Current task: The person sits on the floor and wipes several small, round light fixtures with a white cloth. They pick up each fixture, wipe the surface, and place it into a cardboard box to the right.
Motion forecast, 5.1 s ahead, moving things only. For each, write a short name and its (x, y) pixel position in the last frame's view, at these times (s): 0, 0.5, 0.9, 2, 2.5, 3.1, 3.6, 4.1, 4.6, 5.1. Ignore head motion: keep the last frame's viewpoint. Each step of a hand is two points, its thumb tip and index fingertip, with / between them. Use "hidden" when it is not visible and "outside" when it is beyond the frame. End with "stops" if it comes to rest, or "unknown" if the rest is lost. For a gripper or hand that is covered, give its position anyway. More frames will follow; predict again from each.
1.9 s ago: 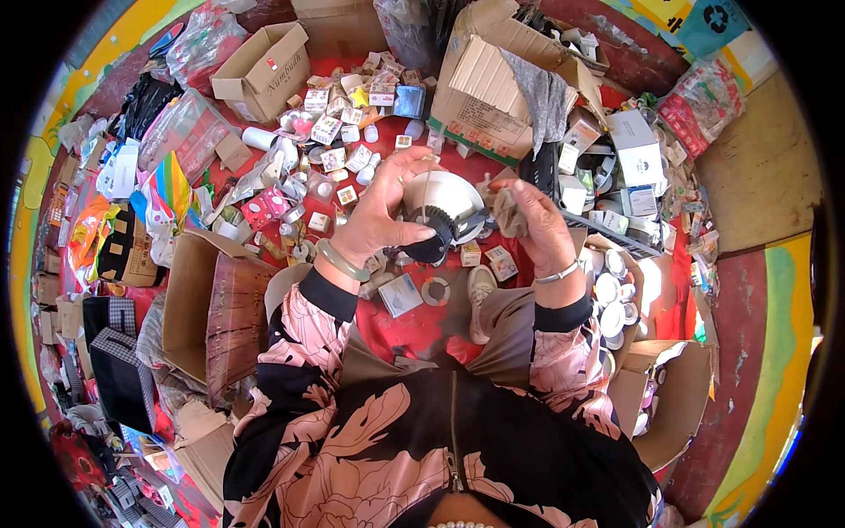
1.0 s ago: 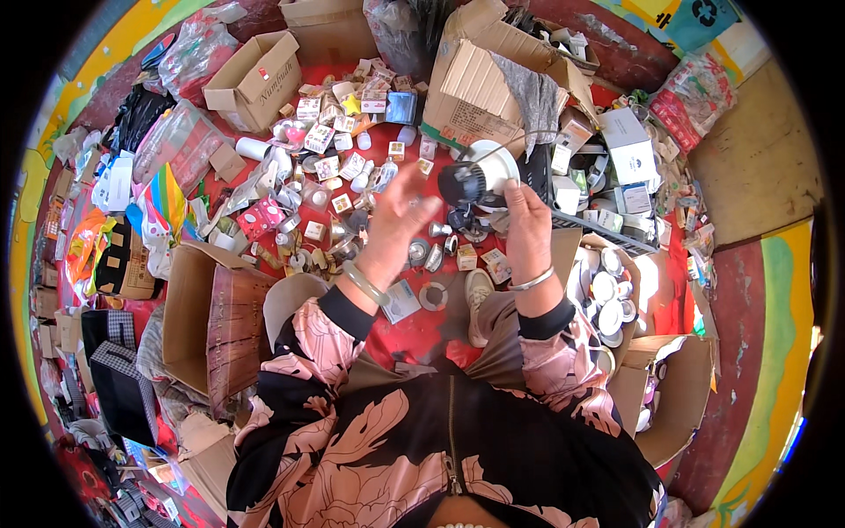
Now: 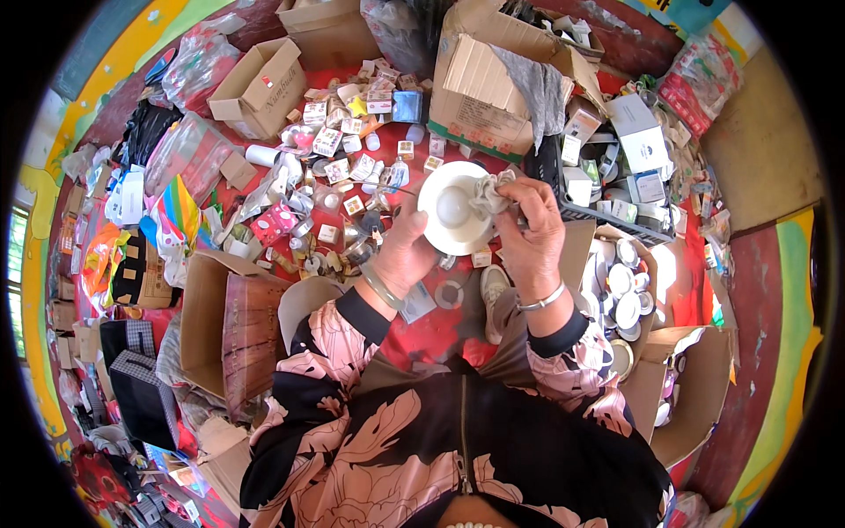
large white round downlight with black back: (457, 207) (463, 215) (462, 222) (459, 212) (431, 207) (450, 213) (460, 218) (458, 215) (404, 199) (439, 214)
crumpled white cloth: (491, 195) (458, 221) (457, 223) (440, 229) (554, 186) (452, 221) (459, 225) (466, 229) (517, 187) (525, 206)
left hand: (422, 214)/(446, 178) (428, 216)/(451, 185) (430, 203)/(461, 196) (421, 220)/(441, 187) (388, 201)/(419, 182) (417, 197)/(429, 179) (434, 205)/(440, 184) (425, 202)/(433, 181) (401, 201)/(416, 176) (407, 200)/(435, 184)
right hand: (504, 210)/(505, 191) (480, 238)/(464, 230) (477, 245)/(465, 233) (465, 250)/(450, 243) (583, 191)/(580, 174) (471, 240)/(455, 223) (479, 225)/(480, 211) (498, 203)/(486, 200) (559, 185)/(545, 177) (566, 193)/(552, 180)

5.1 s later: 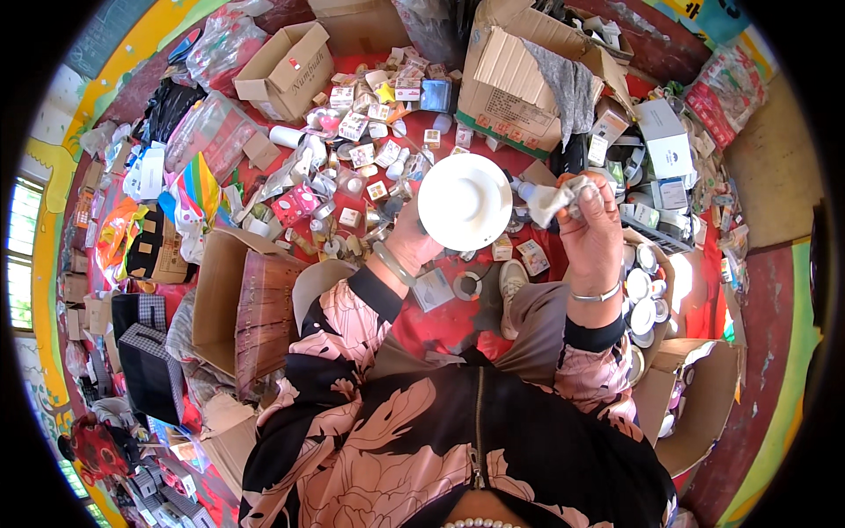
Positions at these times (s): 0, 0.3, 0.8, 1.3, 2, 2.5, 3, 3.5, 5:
large white round downlight with black back: (465, 202) (482, 217) (456, 190) (443, 186) (455, 196) (492, 205) (481, 251) (620, 341) (635, 253)
crumpled white cloth: (552, 199) (503, 193) (441, 222) (527, 192) (517, 199) (463, 235) (553, 327) (606, 388) (625, 277)
left hand: (434, 186)/(463, 172) (470, 210)/(480, 180) (449, 198)/(440, 173) (429, 186)/(432, 164) (462, 213)/(442, 172) (466, 194)/(478, 192) (482, 267)/(475, 216) (548, 280)/(566, 276) (396, 219)/(405, 225)
right hand: (593, 190)/(580, 176) (512, 204)/(508, 173) (465, 255)/(445, 233) (530, 201)/(532, 180) (524, 204)/(527, 186) (480, 254)/(468, 238) (527, 279)/(526, 256) (630, 358)/(621, 352) (634, 264)/(630, 267)

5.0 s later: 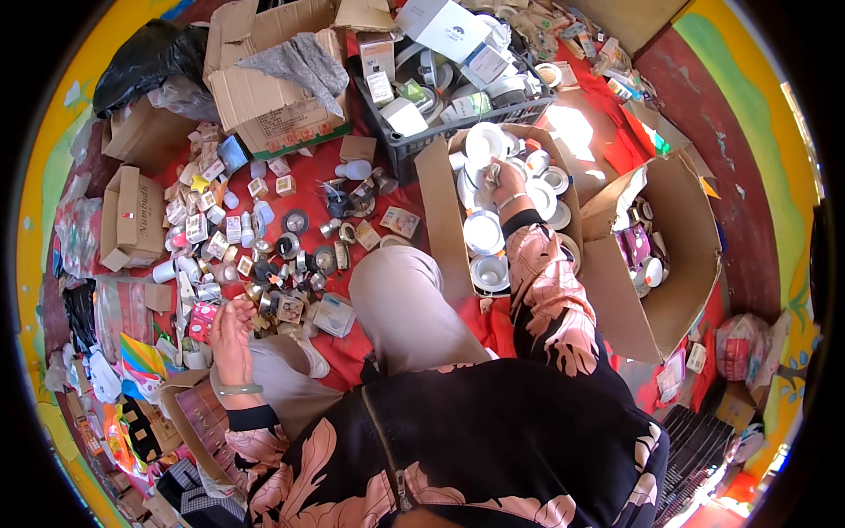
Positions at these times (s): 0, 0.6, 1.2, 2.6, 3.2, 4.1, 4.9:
large white round downlight with black back: (486, 145) (466, 150) (471, 152) (470, 155) (531, 128) (474, 141) (538, 158)
crumpled white cloth: (492, 174) hidden hidden hidden (559, 154) (485, 169) (558, 193)
right hand: (493, 155)/(491, 161) (478, 154)/(489, 147) (478, 146)/(485, 141) (463, 151)/(461, 134) (546, 123)/(544, 127) (484, 145)/(477, 150) (552, 166)/(545, 170)

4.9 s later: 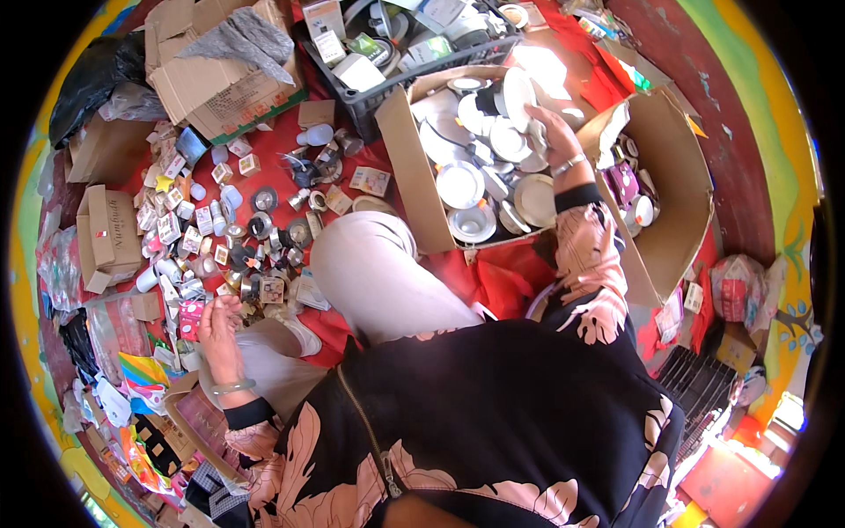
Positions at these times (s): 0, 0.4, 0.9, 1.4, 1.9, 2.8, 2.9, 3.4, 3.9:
large white round downlight with black back: (512, 99) (560, 184) (523, 171) (517, 184) (513, 187) hidden hidden hidden hidden
crumpled white cloth: (537, 136) (571, 228) (537, 209) (544, 206) hidden hidden hidden hidden hidden
small white round light fixture: hidden hidden hidden hidden hidden (439, 89) (431, 89) (432, 90) (459, 82)
right hand: (529, 107)/(521, 112) (571, 190)/(561, 189) (530, 181)/(528, 179) (529, 171)/(535, 167) (494, 144)/(525, 117) (428, 106)/(459, 72) (421, 106)/(451, 71) (430, 113)/(440, 67) (452, 96)/(470, 64)

